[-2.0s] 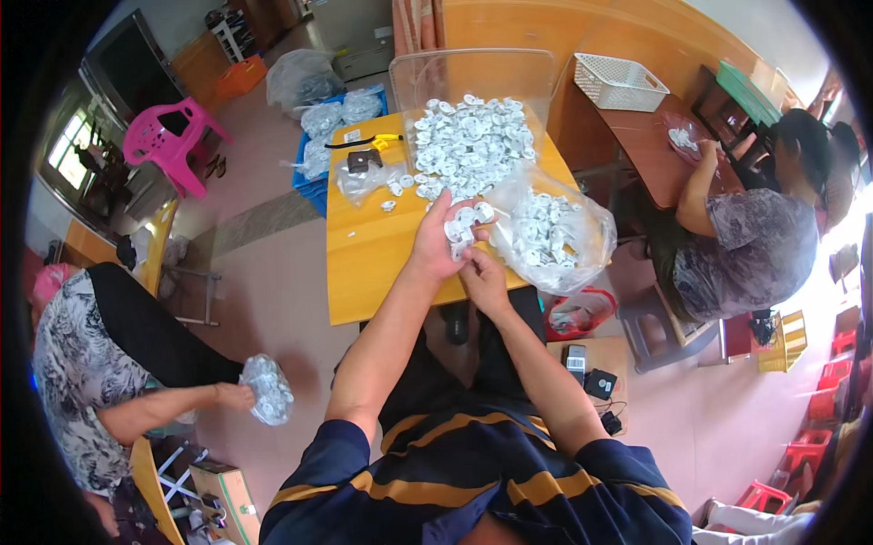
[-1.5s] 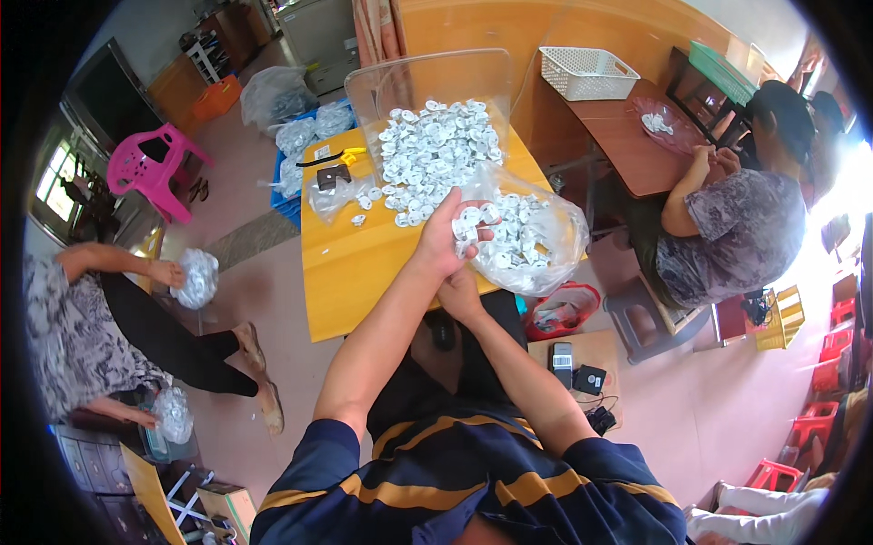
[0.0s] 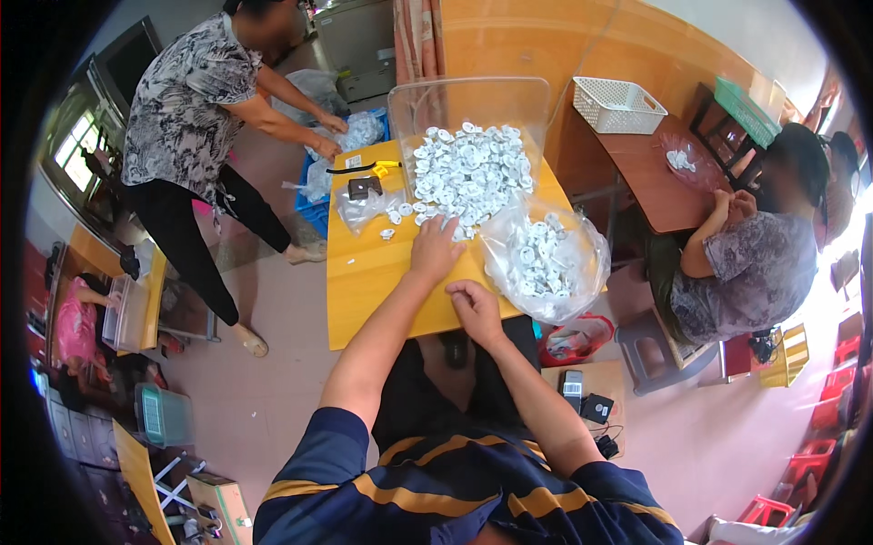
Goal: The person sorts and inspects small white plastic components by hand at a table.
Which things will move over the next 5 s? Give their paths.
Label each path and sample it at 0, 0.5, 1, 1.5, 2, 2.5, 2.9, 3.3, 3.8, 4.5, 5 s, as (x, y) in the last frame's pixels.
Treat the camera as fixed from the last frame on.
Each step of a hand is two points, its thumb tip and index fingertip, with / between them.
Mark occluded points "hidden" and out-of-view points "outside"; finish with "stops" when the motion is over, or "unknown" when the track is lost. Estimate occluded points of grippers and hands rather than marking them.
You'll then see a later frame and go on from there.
handful of white plastic discs: hidden hidden (447, 241) (436, 256) (442, 264) (442, 264) (436, 264) stops
left hand: (459, 247)/(453, 218) (463, 244)/(453, 218) (454, 249)/(445, 240) (414, 231)/(427, 231) (413, 243)/(433, 241) (409, 241)/(430, 243) (398, 243)/(416, 244) (396, 242)/(416, 244) (396, 238)/(414, 241) (392, 235)/(407, 238) (395, 236)/(409, 236)
right hand: (455, 292)/(450, 287) (455, 292)/(450, 287) (460, 292)/(455, 287) (470, 259)/(458, 256) (476, 251)/(455, 243) (471, 250)/(451, 245) (473, 253)/(452, 247) (476, 253)/(451, 247) (463, 254)/(446, 249) (467, 256)/(446, 251) (471, 255)/(447, 250)

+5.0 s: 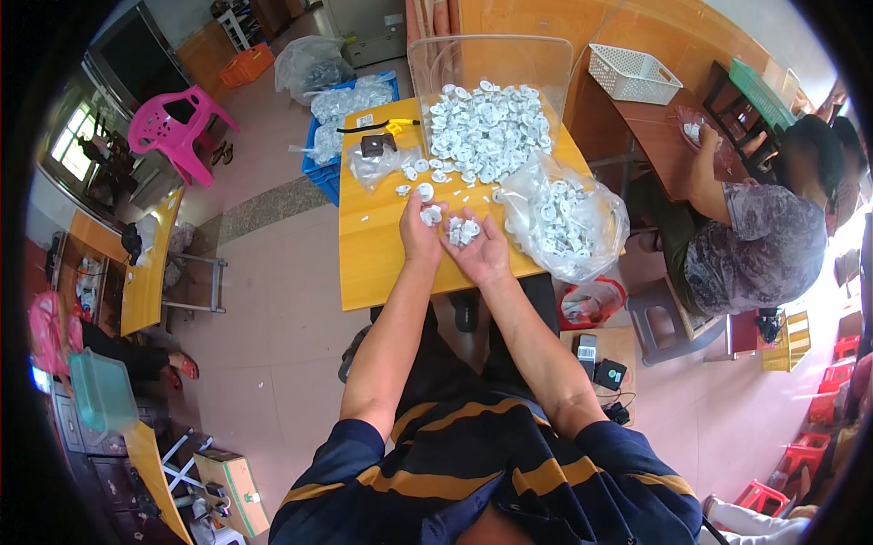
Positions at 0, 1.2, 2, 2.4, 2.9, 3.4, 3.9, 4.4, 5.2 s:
handful of white plastic discs: (454, 228) (458, 249) (489, 243) (564, 204) (561, 193) hidden hidden hidden hidden
few white plastic discs: hidden hidden hidden hidden (479, 213) (457, 226) (466, 244) (458, 242) (458, 239)
left hand: (411, 192)/(425, 193) (454, 206)/(448, 216) (456, 206)/(453, 207) (511, 208)/(503, 186) (488, 217)/(477, 207) (469, 226)/(455, 213) (462, 222)/(450, 197) (441, 187)/(431, 171) (455, 213)/(443, 205)
right hand: (489, 213)/(463, 208) (461, 219)/(447, 220) (493, 217)/(482, 221) (565, 193)/(561, 197) (555, 192)/(564, 171) (484, 224)/(484, 205) (480, 217)/(456, 216) (484, 217)/(456, 215) (479, 215)/(449, 214)

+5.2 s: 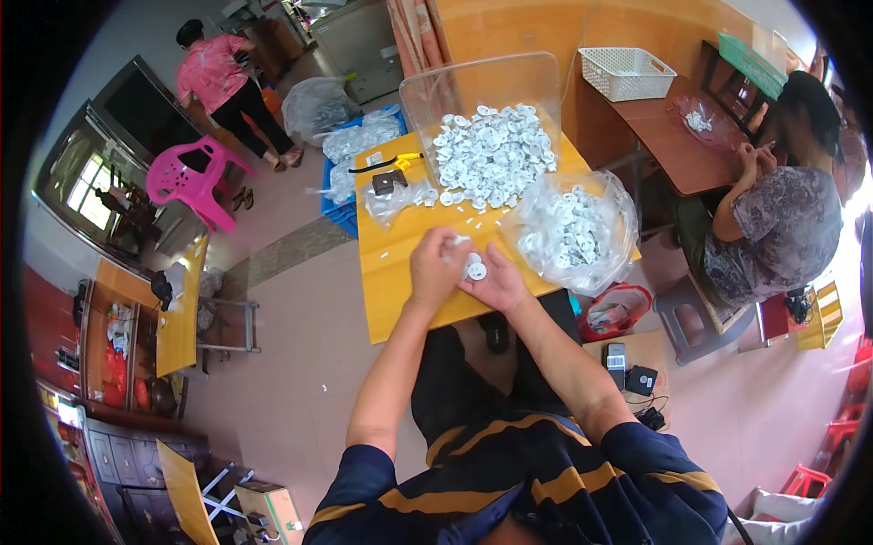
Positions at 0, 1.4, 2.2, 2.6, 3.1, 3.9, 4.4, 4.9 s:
small bunch of white plastic discs: hidden hidden hidden hidden hidden (459, 248) (495, 264) (501, 271)
left hand: (465, 243)/(453, 237) (441, 215)/(426, 191) (458, 210)/(446, 200) (463, 212)/(457, 203) (474, 212)/(465, 199) (445, 228)/(457, 230) (480, 225)/(472, 216) (473, 205)/(470, 195)
right hand: (491, 241)/(462, 244) (567, 203)/(576, 177) (509, 266)/(502, 245) (482, 294)/(474, 281) (490, 284)/(483, 278) (490, 238)/(462, 239) (500, 241)/(486, 240) (499, 249)/(489, 246)

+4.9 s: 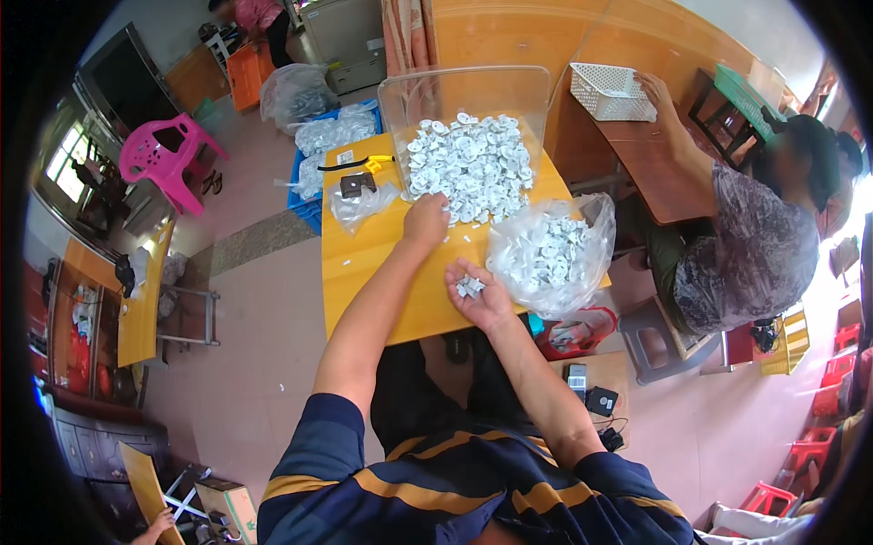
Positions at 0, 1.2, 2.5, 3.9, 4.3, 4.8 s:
small bunch of white plastic discs: (469, 286) (550, 252) hidden hidden hidden hidden
cluster of white plastic discs: hidden hidden hidden hidden (408, 207) (390, 221)
left hand: (447, 214)/(444, 204) (430, 255)/(423, 231) (463, 252)/(458, 222) (463, 223)/(461, 201) (423, 223)/(423, 207) (443, 242)/(441, 221)
right hand: (470, 264)/(459, 259) (547, 234)/(542, 227) (549, 249)/(550, 229) (457, 258)/(473, 233) (458, 241)/(463, 215) (459, 242)/(457, 220)

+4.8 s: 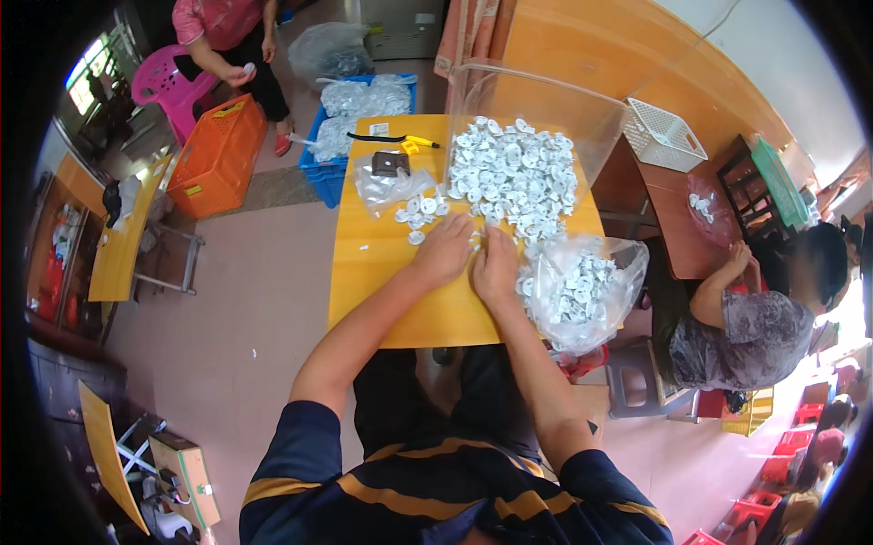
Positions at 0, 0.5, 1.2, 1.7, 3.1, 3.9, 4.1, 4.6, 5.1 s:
bunch of tiny white plastic pins: (476, 238) (484, 237) (474, 249) (468, 255) hidden hidden (482, 350) (476, 366) (470, 363)
left hand: (469, 247)/(471, 224) (478, 244)/(481, 215) (461, 286)/(469, 252) (460, 275)/(463, 242) (482, 382)/(502, 354) (487, 380)/(495, 348) (485, 369)/(491, 347) (424, 173)/(425, 164) (435, 175)/(435, 173)
right hand: (484, 251)/(488, 228) (487, 238)/(491, 213) (478, 282)/(479, 250) (479, 258)/(479, 230) (474, 328)/(449, 328) (476, 325)/(447, 327) (479, 326)/(457, 327) (471, 347)/(468, 356) (466, 347)/(461, 355)

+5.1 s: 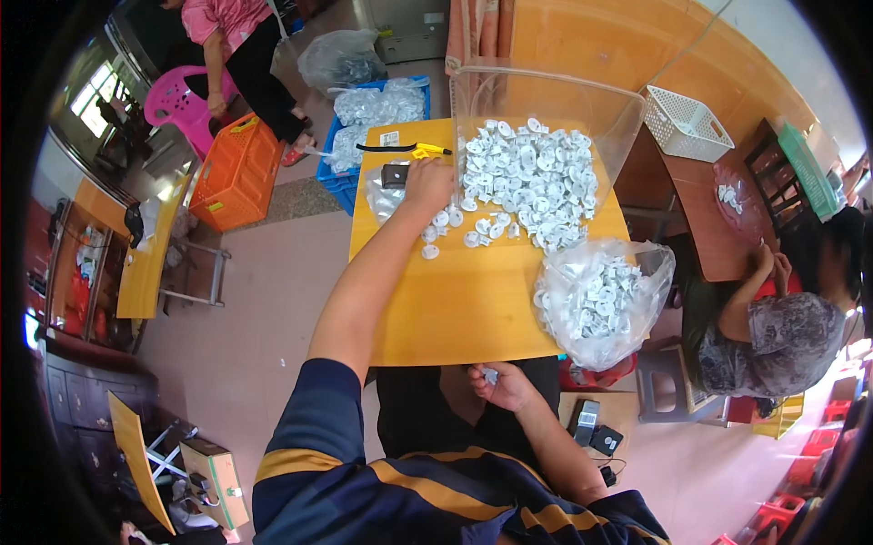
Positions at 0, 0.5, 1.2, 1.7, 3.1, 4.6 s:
bunch of tiny white plastic pins: (490, 376) (488, 371) (500, 383) (503, 382) (509, 384) (702, 209)
left hand: (447, 183)/(446, 181) (418, 243)/(425, 238) (457, 321)/(458, 319) (460, 340)/(460, 329) (478, 361)/(475, 360) (453, 342)/(452, 346)
right hand: (486, 360)/(481, 368) (484, 354)/(481, 363) (503, 362)/(488, 365) (510, 360)/(479, 355) (512, 360)/(498, 363) (712, 228)/(718, 222)

